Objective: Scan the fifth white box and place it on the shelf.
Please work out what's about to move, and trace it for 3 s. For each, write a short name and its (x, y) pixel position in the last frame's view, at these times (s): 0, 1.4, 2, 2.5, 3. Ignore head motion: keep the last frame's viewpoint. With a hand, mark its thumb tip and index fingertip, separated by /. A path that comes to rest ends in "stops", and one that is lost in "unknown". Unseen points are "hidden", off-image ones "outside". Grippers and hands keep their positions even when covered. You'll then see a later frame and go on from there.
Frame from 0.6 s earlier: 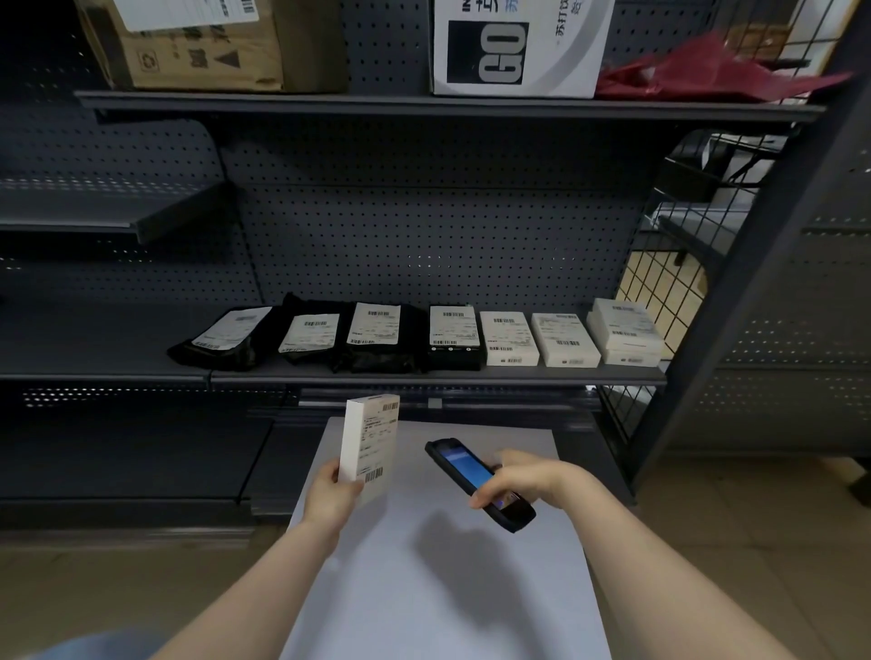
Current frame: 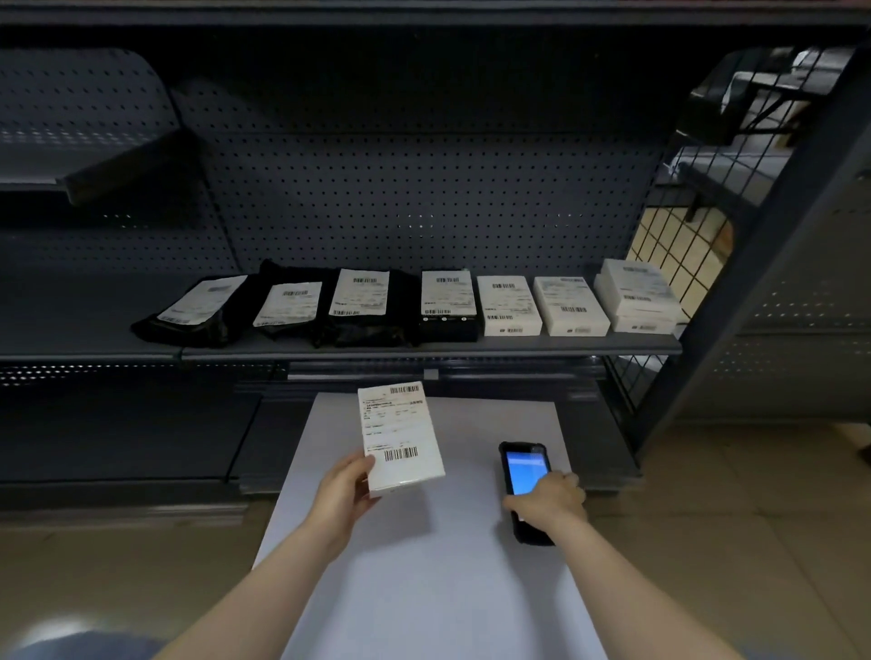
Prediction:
white box with barcode label: (400, 435) (493, 379) (655, 261) (651, 271) (647, 273)
black handheld scanner: (529, 490) (546, 499) stops
left hand: (370, 465)/(380, 456) (425, 424)/(426, 421) (411, 439)/(417, 434) (416, 441)/(427, 433) (415, 441)/(426, 436)
right hand: (507, 497)/(550, 476) (532, 405)/(528, 410) (690, 281)/(689, 290) (687, 278)/(689, 283) (680, 281)/(685, 293)

